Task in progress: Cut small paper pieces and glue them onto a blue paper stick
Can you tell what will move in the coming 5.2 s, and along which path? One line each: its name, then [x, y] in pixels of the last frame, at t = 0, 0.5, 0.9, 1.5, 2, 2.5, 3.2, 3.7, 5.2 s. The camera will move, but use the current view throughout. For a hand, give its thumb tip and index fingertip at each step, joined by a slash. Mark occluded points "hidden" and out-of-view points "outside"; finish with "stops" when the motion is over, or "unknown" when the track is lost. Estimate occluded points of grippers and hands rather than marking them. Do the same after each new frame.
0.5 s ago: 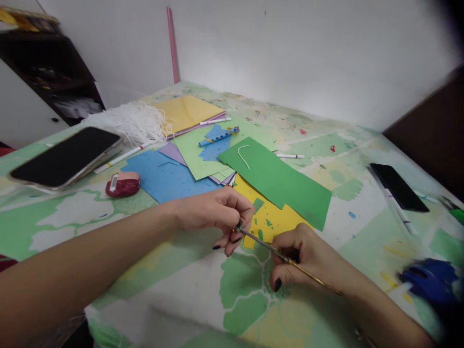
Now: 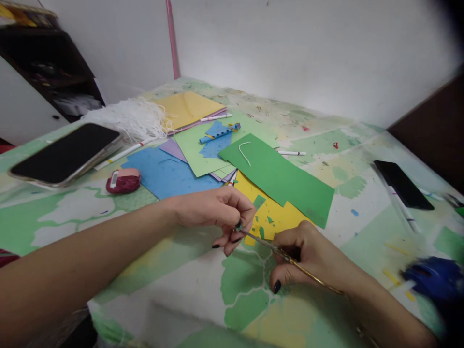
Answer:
gold-handled metal scissors: [288, 258] [286, 256] [284, 254] [299, 249] [291, 261] [290, 263] stops
small green paper piece: [239, 228] [237, 230] [238, 229] [244, 217] [238, 234] [238, 237] [237, 241] stops
left hand: [233, 230]/[240, 232] [232, 231]/[238, 234] [237, 231]/[238, 235] [239, 220]/[241, 220] [238, 238]/[237, 237] [237, 242]/[236, 238] [235, 246]/[234, 243] [235, 249]/[233, 244] [236, 251]/[233, 245]
right hand: [266, 289]/[293, 271] [263, 280]/[297, 262] [264, 278]/[296, 262] [275, 273]/[302, 261] [275, 298]/[296, 281] [274, 302]/[293, 285] [273, 303]/[295, 283] [274, 303]/[296, 282] [274, 307]/[294, 287]

